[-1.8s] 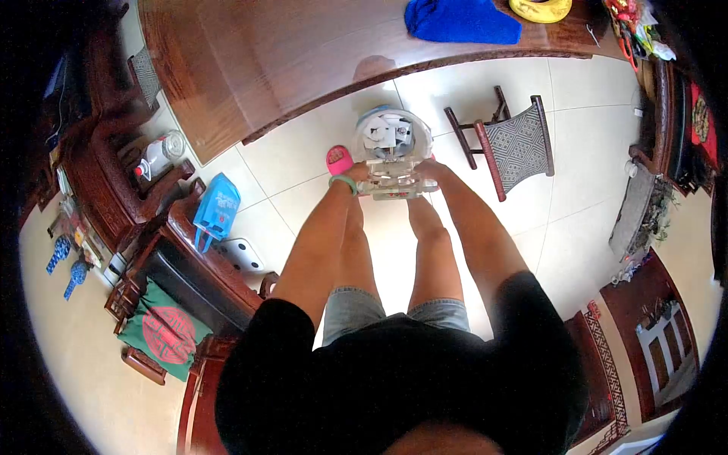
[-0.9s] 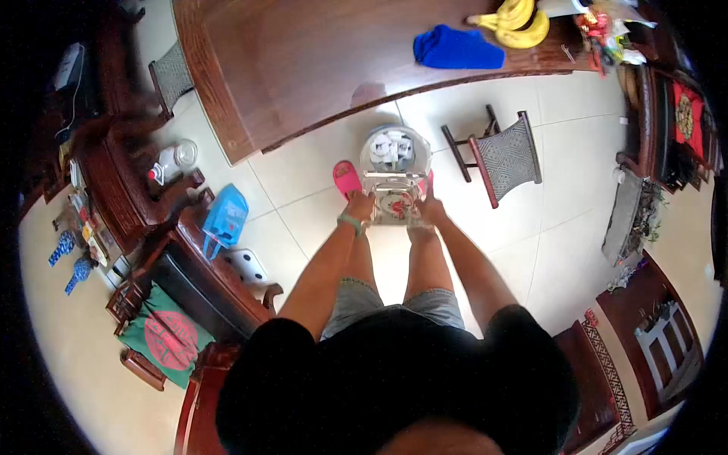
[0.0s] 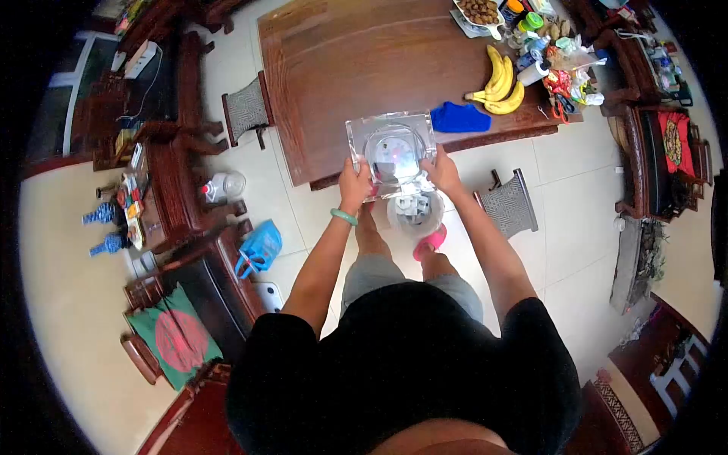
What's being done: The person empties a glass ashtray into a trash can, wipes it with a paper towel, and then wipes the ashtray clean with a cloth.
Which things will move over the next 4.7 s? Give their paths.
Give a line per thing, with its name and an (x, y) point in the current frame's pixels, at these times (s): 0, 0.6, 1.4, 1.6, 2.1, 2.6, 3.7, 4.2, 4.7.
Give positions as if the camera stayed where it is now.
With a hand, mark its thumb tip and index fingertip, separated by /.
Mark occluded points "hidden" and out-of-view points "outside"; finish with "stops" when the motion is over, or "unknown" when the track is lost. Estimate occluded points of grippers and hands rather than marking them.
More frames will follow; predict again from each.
square glass ashtray: (394, 154) (372, 119) (369, 120) (369, 123) (370, 122) (361, 146) (361, 143) (367, 128) (355, 95)
white paper towel: hidden hidden hidden hidden hidden outside outside outside (370, 110)
left hand: (364, 159)/(359, 164) (346, 119)/(345, 126) (343, 126)/(344, 131) (344, 128)/(344, 132) (343, 125)/(340, 119) (328, 142)/(325, 134) (324, 137)/(321, 129) (339, 131)/(326, 114) (364, 108)/(372, 107)
right hand: (419, 163)/(432, 146) (396, 126)/(411, 115) (392, 126)/(404, 115) (389, 125)/(403, 114) (453, 70)/(461, 65) (535, 3)/outside outside outside (382, 119)/(389, 104)

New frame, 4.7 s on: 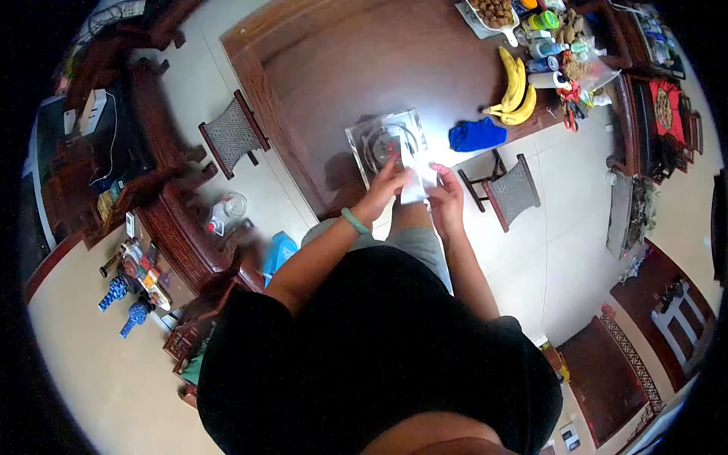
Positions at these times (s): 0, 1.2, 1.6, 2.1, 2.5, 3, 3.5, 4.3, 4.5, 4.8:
white paper towel: (416, 179) (397, 134) (391, 132) hidden hidden hidden (371, 159) (378, 153) (374, 161) (374, 163)
left hand: (404, 169)/(407, 158) (363, 172)/(352, 135) (363, 175)/(354, 138) (362, 172)/(354, 135) (362, 172)/(354, 135) (365, 163)/(353, 136) (359, 169)/(354, 135) stops
right hand: (429, 187)/(433, 166) (396, 146)/(404, 134) (391, 143)/(399, 131) (383, 144)/(385, 131) (379, 149)/(377, 134) (374, 158)/(368, 145) (378, 169)/(374, 161) (387, 148)/(384, 142) (379, 160)/(378, 150) (380, 170)/(375, 161)

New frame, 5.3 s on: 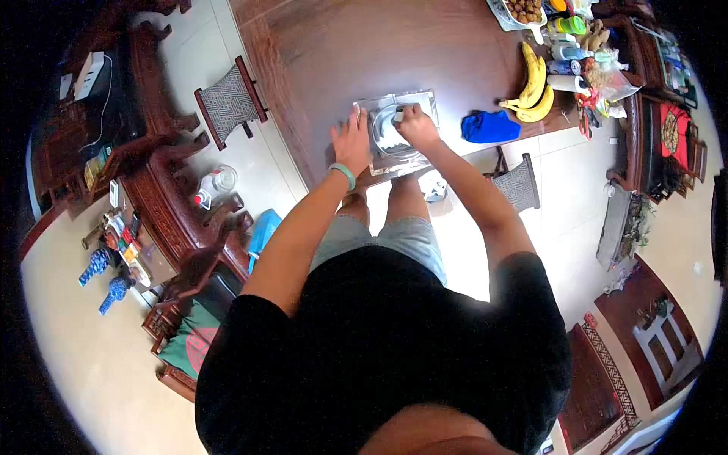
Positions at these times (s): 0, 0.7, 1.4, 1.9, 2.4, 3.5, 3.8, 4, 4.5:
square glass ashtray: (398, 130) (409, 135) stops
white paper towel: (400, 116) (388, 138) (453, 207) hidden hidden hidden hidden hidden hidden
blue cloth: (489, 127) (489, 127) (489, 127) (489, 127) (490, 127) (404, 134) (410, 144) (412, 146) (427, 142)
left hand: (367, 152)/(362, 111) (368, 143)/(381, 106) (372, 148)/(384, 107) (373, 149)/(387, 107) (368, 148)/(380, 106) (377, 156)/(373, 111) (378, 155)/(372, 108) (378, 153)/(377, 106) (378, 151)/(377, 105)
right hand: (406, 126)/(406, 122) (394, 145)/(396, 142) (452, 206)/(454, 203) (459, 209)/(470, 204) (472, 119)/(493, 117) (392, 140)/(404, 117) (395, 152)/(388, 145) (399, 156)/(389, 148) (409, 139)/(418, 128)

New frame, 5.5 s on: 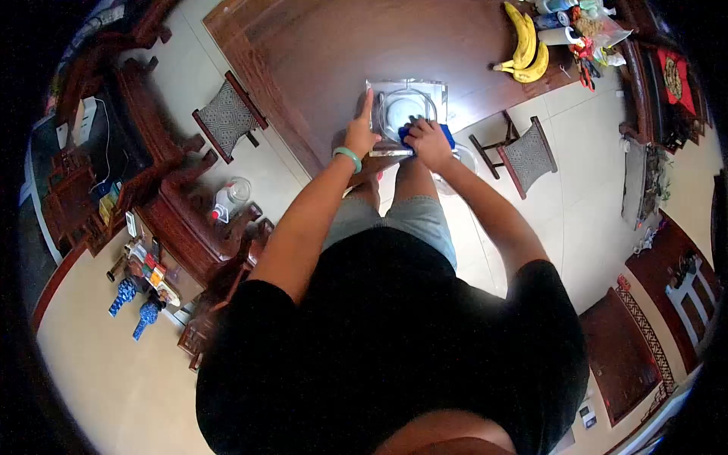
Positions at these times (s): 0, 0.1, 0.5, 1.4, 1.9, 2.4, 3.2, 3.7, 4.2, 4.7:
blue cloth: (427, 135) (425, 136) (411, 117) (413, 128) (421, 109) (398, 104) (430, 126) (471, 190) (478, 210) (477, 216)
left hand: (379, 135)/(369, 90) (378, 135)/(369, 90) (380, 137)/(368, 90) (378, 132)/(369, 90) (379, 137)/(369, 92) (379, 137)/(369, 91) (376, 139)/(364, 102) (476, 221)/(475, 204) (479, 231)/(485, 225) (468, 223)/(466, 217)
right hand: (413, 146)/(405, 139) (413, 148)/(405, 139) (399, 124)/(388, 104) (393, 134)/(414, 119) (412, 115)/(415, 101) (398, 112)/(399, 97) (445, 134)/(426, 116) (478, 213)/(474, 185) (489, 230)/(492, 214) (505, 238)/(500, 226)

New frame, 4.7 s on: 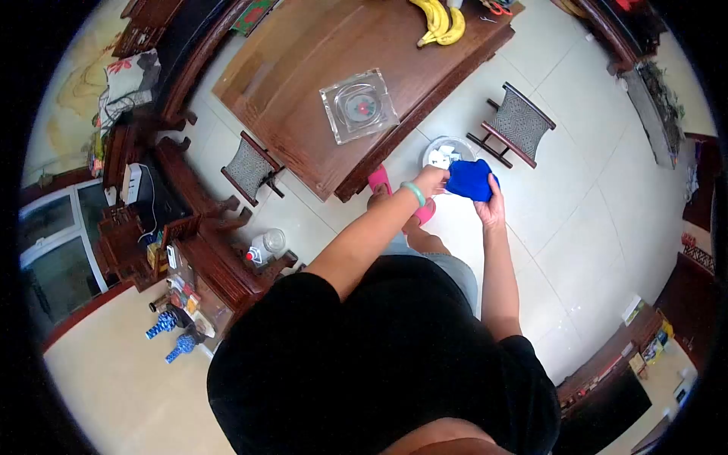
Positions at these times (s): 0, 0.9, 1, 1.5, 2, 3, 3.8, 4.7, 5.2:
blue cloth: (470, 180) (369, 81) (340, 89) (368, 83) (339, 102) (368, 127) (385, 107) (385, 95) (386, 102)
left hand: (450, 178)/(449, 176) (364, 133)/(325, 113) (365, 135)/(330, 114) (363, 133)/(325, 118) (359, 130)/(335, 112) (320, 130)/(340, 134) (356, 133)/(326, 116) stops
right hand: (491, 174)/(481, 166) (357, 92)/(360, 84) (335, 107)/(333, 92) (362, 93)/(355, 74) (339, 119)/(320, 102) (368, 143)/(354, 123) (389, 123)/(383, 100) (388, 111)/(390, 89) (387, 116)/(390, 98)

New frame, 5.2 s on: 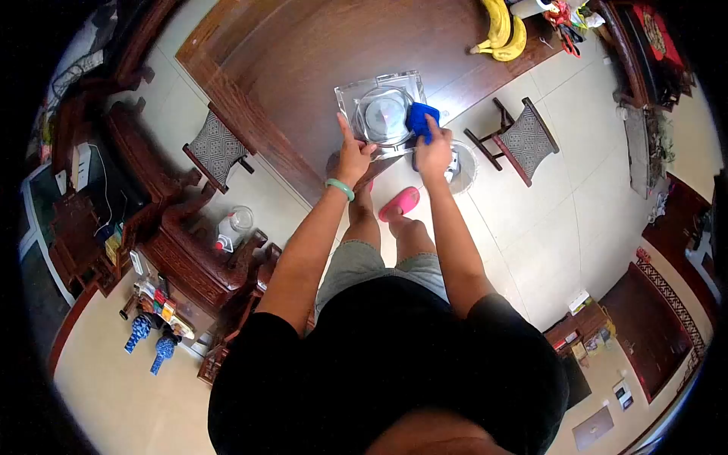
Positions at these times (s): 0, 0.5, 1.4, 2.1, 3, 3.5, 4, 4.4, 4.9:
blue cloth: (423, 121) (428, 133) (425, 114) (388, 134) (384, 110) (387, 139) (375, 133) (384, 129) (480, 188)
left hand: (372, 147)/(336, 119) (372, 147)/(336, 119) (372, 145)/(337, 119) (365, 138)/(341, 120) (362, 140)/(339, 121) (364, 142)/(342, 124) (370, 139)/(342, 120) (367, 140)/(341, 120) (381, 169)/(363, 151)
right hand: (421, 139)/(430, 116) (421, 110)/(433, 109) (413, 113)/(432, 91) (366, 131)/(365, 122) (378, 124)/(363, 107) (379, 122)/(387, 115) (366, 121)/(376, 122) (402, 121)/(388, 118) (491, 181)/(485, 172)

